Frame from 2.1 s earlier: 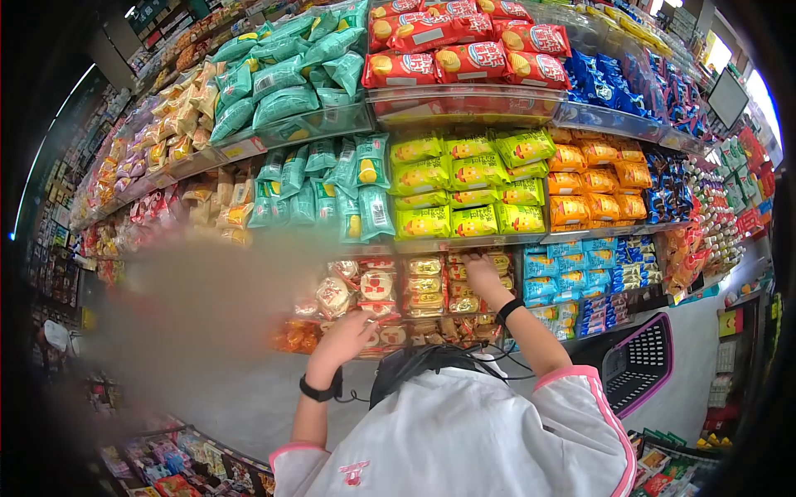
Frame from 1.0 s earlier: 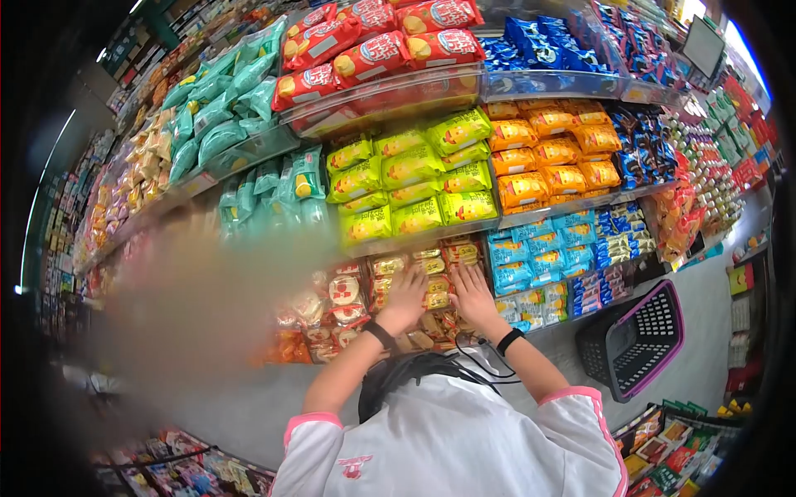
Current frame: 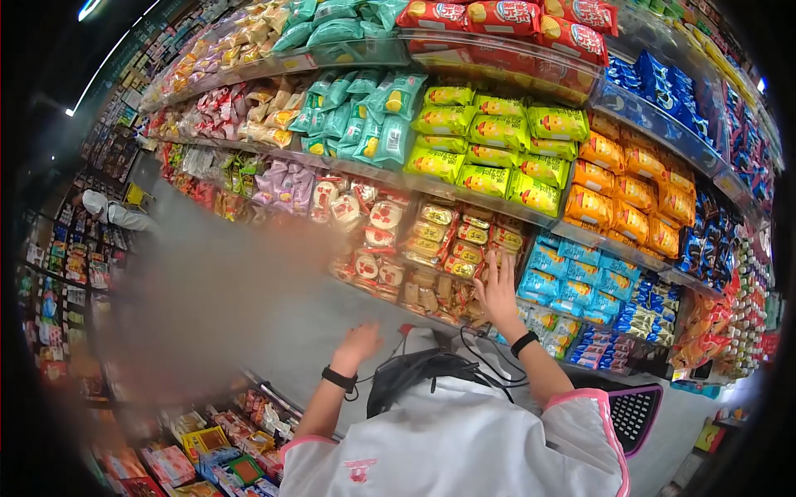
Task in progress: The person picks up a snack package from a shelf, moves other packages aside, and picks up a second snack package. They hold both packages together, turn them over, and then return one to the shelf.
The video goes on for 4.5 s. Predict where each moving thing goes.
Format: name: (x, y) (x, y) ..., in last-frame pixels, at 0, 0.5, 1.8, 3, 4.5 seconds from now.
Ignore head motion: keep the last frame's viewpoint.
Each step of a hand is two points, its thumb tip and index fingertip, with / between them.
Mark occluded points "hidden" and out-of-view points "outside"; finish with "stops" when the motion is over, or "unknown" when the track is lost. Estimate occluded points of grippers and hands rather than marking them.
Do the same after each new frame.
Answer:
yellow rice cracker packs with red ends: hidden hidden hidden (444, 336) (365, 360)
left hand: (383, 341)/(377, 327) (360, 353)/(357, 343) (382, 334)/(386, 324) (411, 305)/(418, 288) (361, 365)/(363, 349)
right hand: (477, 281)/(494, 253) (478, 356)/(476, 351) (468, 373)/(470, 369) (430, 315)/(423, 309) (422, 378)/(437, 365)

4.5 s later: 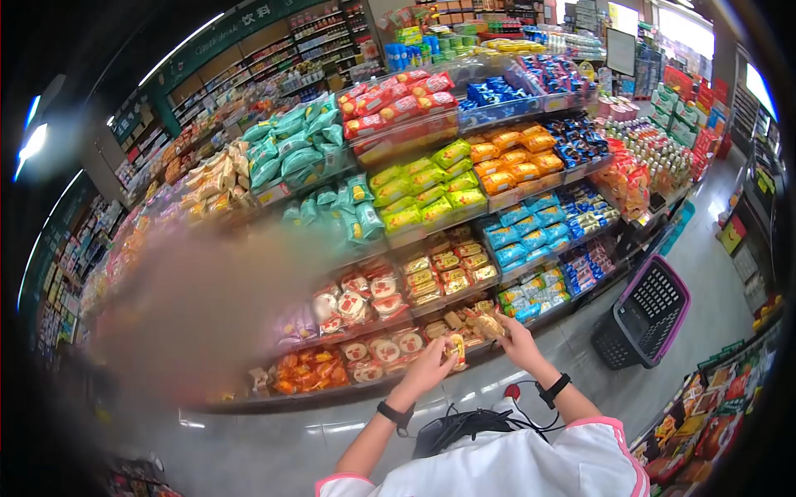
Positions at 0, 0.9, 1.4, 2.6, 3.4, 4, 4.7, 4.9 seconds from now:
yellow rice cracker packs with red ends: (456, 352) (560, 320) (587, 311) (603, 344) (451, 403) (407, 439) (415, 423) (424, 424)
left hand: (458, 355)/(448, 347) (559, 326)/(551, 316) (587, 314)/(575, 283) (617, 345)/(596, 336) (462, 395)/(446, 391) (415, 432)/(399, 431) (421, 409)/(403, 427) (430, 411)/(414, 429)
right hand: (500, 337)/(500, 318) (565, 332)/(573, 319) (613, 312)/(622, 290) (608, 352)/(609, 325) (544, 389)/(546, 378) (503, 374)/(501, 365) (489, 319)/(478, 306) (490, 328)/(476, 312)

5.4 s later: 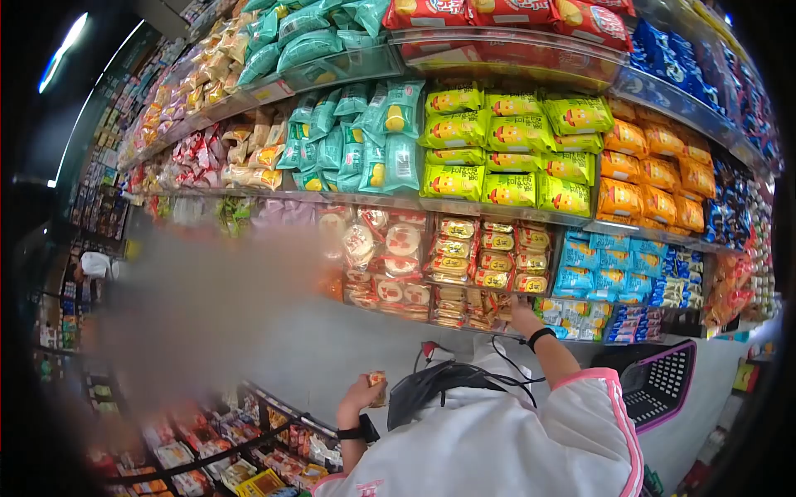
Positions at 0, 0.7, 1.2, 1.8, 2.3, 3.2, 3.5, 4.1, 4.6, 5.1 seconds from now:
yellow rice cracker packs with red ends: (377, 386) (332, 362) (318, 382) (308, 367) (293, 377) (281, 388) (282, 387) (295, 414) (268, 400) (273, 394)
bunch of yellow rice cracker packs: (500, 311) (469, 347) (374, 397) (321, 394) (324, 394) (314, 389) (312, 391) (330, 407) (330, 394) (339, 412)
left hand: (385, 383)/(367, 380) (338, 362)/(333, 345) (323, 393)/(325, 368) (308, 375)/(313, 357) (310, 399)/(309, 372) (294, 401)/(291, 375) (299, 406)/(292, 376) (310, 437)/(304, 402) (281, 419)/(273, 381) (285, 404)/(273, 374)
right hand: (513, 318)/(513, 290) (463, 368)/(484, 325) (372, 422)/(384, 364) (316, 411)/(334, 378) (315, 405)/(330, 385) (309, 408)/(329, 385) (308, 412)/(320, 381) (332, 422)/(332, 403) (339, 410)/(343, 384) (331, 429)/(335, 399)

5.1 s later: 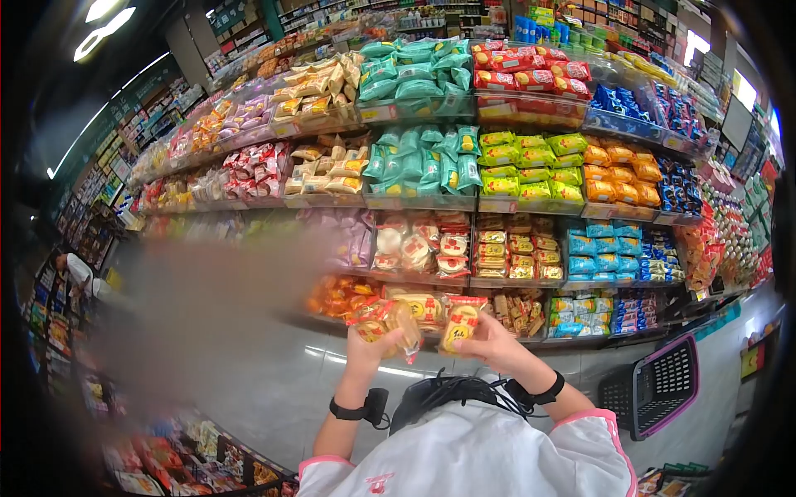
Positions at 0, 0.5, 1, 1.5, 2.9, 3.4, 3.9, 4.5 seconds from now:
yellow rice cracker packs with red ends: (384, 326) (410, 338) (423, 341) (398, 330) (395, 341) (405, 339) (417, 339) (415, 338)
bunch of yellow rice cracker packs: (460, 324) (468, 314) (479, 290) (436, 325) (432, 330) (436, 326) (446, 320) (455, 315)
left hand: (401, 331)/(386, 304) (433, 356)/(418, 322) (444, 357)/(429, 327) (420, 336)/(409, 314) (420, 353)/(395, 325) (413, 355)/(403, 323) (426, 360)/(412, 323) (423, 349)/(413, 319)
right hand: (454, 344)/(450, 320) (467, 330)/(464, 303) (480, 307)/(486, 292) (439, 345)/(444, 312) (417, 367)/(445, 302) (427, 357)/(448, 298) (433, 344)/(462, 290) (441, 335)/(466, 287)

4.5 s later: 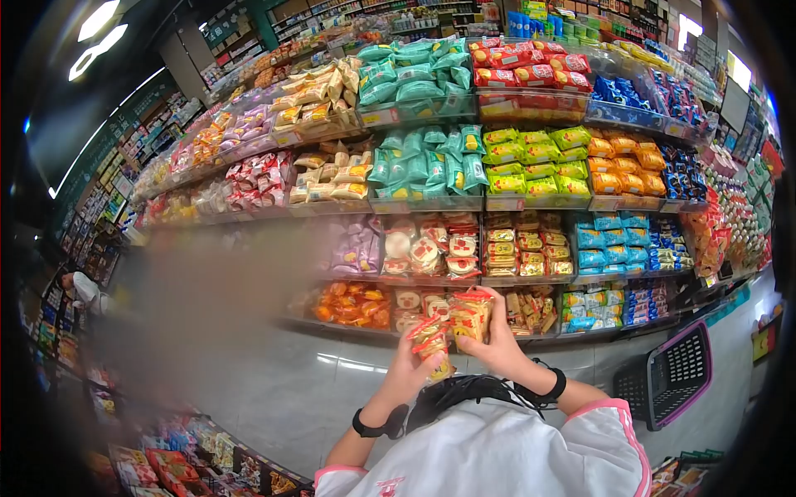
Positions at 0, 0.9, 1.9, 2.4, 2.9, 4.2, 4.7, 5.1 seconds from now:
yellow rice cracker packs with red ends: (430, 343) (435, 344) (394, 372) (311, 405) (302, 444) (331, 399) (319, 375) (265, 347)
bunch of yellow rice cracker packs: (470, 317) (440, 349) (397, 375) (314, 402) (303, 439) (332, 392) (320, 370) (267, 342)
left hand: (439, 353)/(428, 323) (415, 343)/(409, 311) (391, 380)/(376, 334) (293, 422)/(293, 385) (289, 462)/(279, 436) (321, 412)/(308, 391) (304, 384)/(301, 368) (249, 351)/(251, 339)
right hand: (458, 338)/(480, 288) (442, 371)/(437, 326) (412, 383)/(408, 335) (469, 257)/(461, 247) (465, 245)/(455, 240) (462, 262)/(453, 237) (450, 259)/(446, 224) (414, 271)/(414, 233)

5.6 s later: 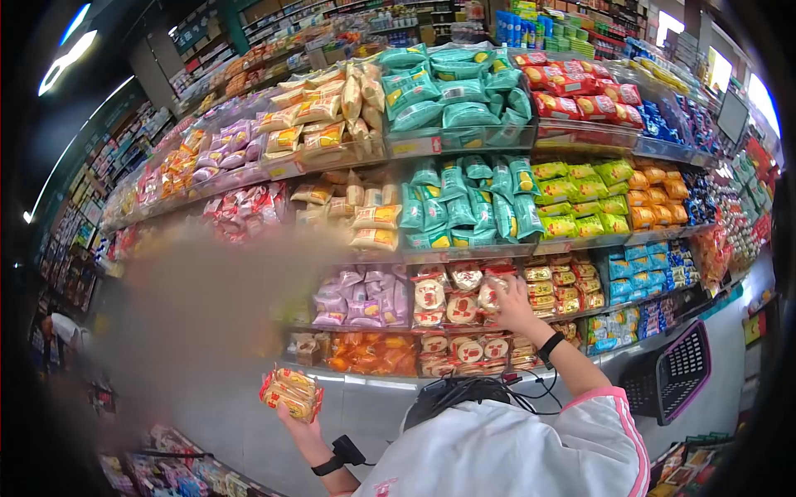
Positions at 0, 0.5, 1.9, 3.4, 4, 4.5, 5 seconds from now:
yellow rice cracker packs with red ends: (291, 393) (289, 399) (289, 411) (341, 414) (348, 413) stops
bunch of yellow rice cracker packs: (294, 389) (291, 396) (292, 408) (348, 408) (355, 407) stops
stack of round white rice cracker packs: (494, 294) (509, 283) stops
round rice cracker in clear wrapper: (461, 308) (461, 308) (457, 306) (352, 370) (358, 368) stops
left hand: (275, 403)/(276, 376) (271, 412)/(271, 381) (272, 425)/(272, 393) (315, 435)/(333, 398) (316, 431)/(336, 400) stops
right hand: (500, 312)/(491, 281) (505, 307)/(496, 280) (465, 327)/(452, 309) (468, 311)/(465, 314) (466, 342)/(460, 330) (466, 322)/(460, 312) (469, 332)/(466, 321)

